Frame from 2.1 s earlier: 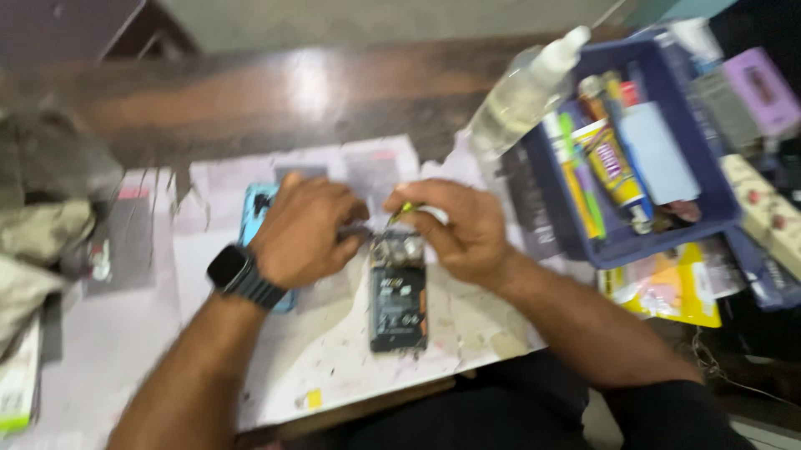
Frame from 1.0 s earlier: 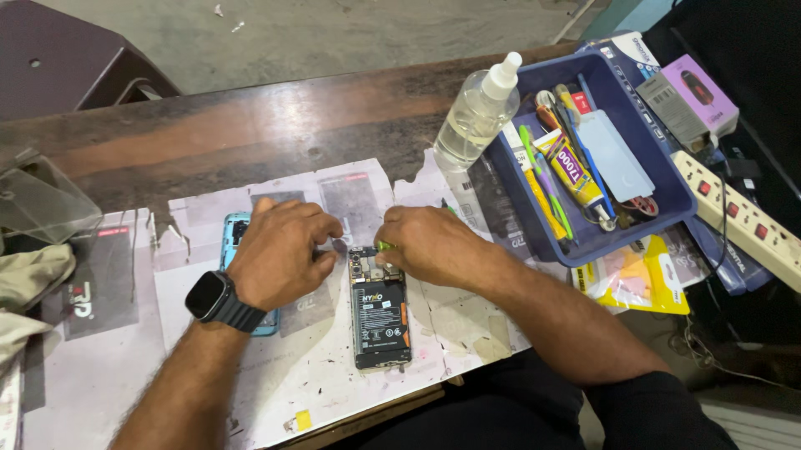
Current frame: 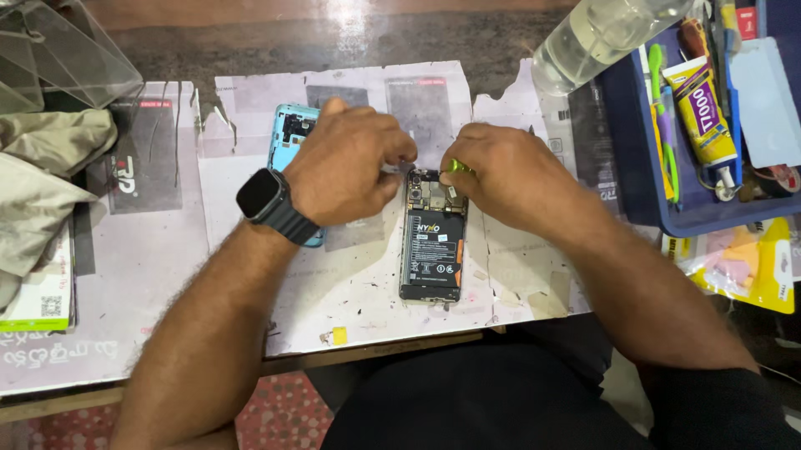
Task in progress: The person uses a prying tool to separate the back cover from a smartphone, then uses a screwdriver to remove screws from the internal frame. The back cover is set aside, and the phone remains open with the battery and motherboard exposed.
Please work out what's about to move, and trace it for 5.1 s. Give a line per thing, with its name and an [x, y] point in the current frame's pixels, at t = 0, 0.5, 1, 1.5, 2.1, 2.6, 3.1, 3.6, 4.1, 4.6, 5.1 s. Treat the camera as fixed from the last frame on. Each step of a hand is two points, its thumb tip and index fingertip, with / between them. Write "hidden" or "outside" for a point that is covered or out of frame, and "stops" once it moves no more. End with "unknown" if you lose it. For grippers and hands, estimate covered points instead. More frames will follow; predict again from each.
green precision screwdriver: [458, 166] [464, 158] [471, 145] [483, 133] [483, 134] [486, 136] [484, 138] [492, 115] [502, 138] [503, 125] [488, 96]
small black phone component: hidden [435, 178] [438, 171] [446, 166] [449, 164] [448, 167] [443, 171] [426, 157] [406, 141] [412, 146] [421, 125]
left hand: [392, 175]/[406, 162] [335, 92]/[348, 72] [373, 135]/[384, 121] [382, 140]/[395, 120] [380, 129]/[379, 115] [379, 128]/[380, 116] [413, 159]/[416, 127] [392, 137]/[395, 115] [371, 127]/[370, 103] [381, 134]/[381, 116] [413, 150]/[415, 135]
right hand: [446, 184]/[452, 173] [446, 180]/[450, 176] [448, 171]/[451, 172] [455, 162]/[460, 171] [459, 160]/[461, 171] [457, 161]/[459, 171] [455, 167]/[457, 177] [469, 131]/[462, 152] [525, 65]/[490, 107] [550, 43]/[499, 91] [550, 36]/[492, 77]

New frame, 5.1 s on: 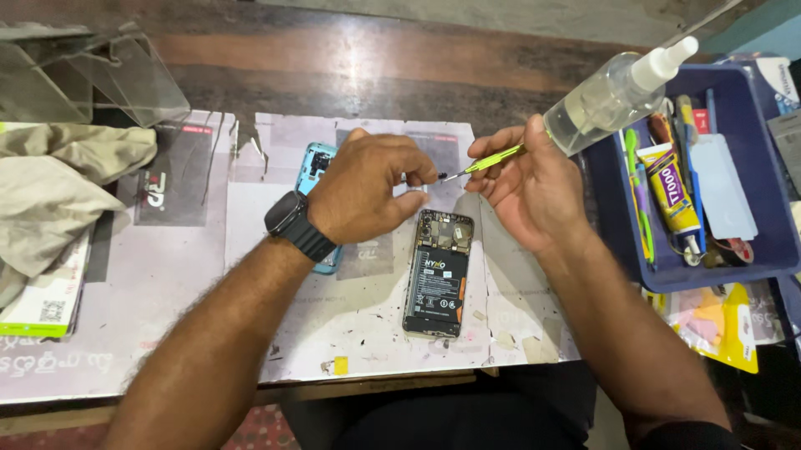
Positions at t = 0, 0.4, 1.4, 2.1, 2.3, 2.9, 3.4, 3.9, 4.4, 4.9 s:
green precision screwdriver: [491, 160] [487, 157] [448, 172] [354, 183] [329, 181] [536, 217] [521, 239] [528, 332] [504, 349] [474, 338]
small black phone component: [432, 177] [427, 180] [416, 186] [334, 208] [310, 217] [306, 229] [303, 238] stops
left hand: [423, 198]/[426, 185] [434, 188]/[424, 185] [295, 115]/[286, 113] [305, 95]/[293, 94] [305, 95]/[293, 94] [413, 244]/[416, 200] [411, 306]/[429, 233] [413, 306]/[427, 237] [410, 295]/[420, 232] [415, 298]/[420, 234]
right hand: [544, 119]/[495, 145] [538, 119]/[491, 142] [438, 188]/[434, 173] [352, 209]/[348, 194] [327, 200]/[333, 189] [522, 223]/[521, 214] [515, 244]/[517, 230] [523, 336]/[524, 318] [495, 355]/[514, 319] [466, 342]/[500, 309]

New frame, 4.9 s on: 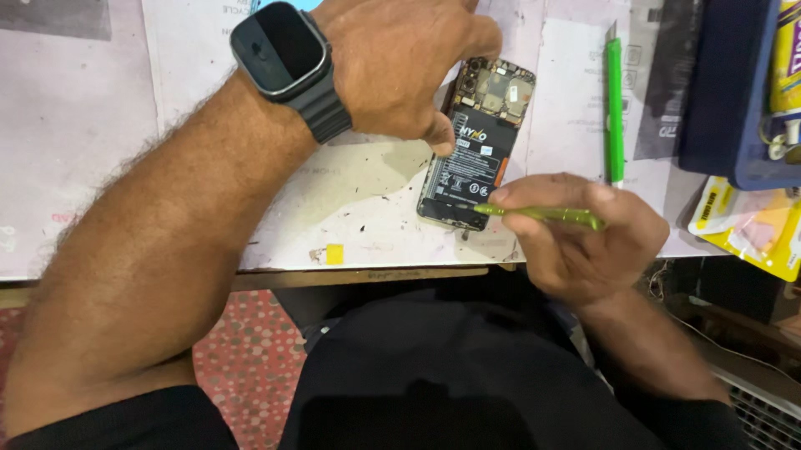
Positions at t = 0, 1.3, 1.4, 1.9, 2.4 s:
green precision screwdriver: [536, 214] [634, 80] [635, 90] [663, 98] [667, 105]
left hand: [449, 149]/[476, 56] [458, 153]/[433, 83] [460, 158]/[422, 90] [460, 158]/[411, 108] [455, 164]/[405, 117]
right hand: [514, 215]/[601, 182] [616, 86]/[693, 43] [619, 90]/[699, 37] [652, 96]/[744, 61] [660, 107]/[759, 67]

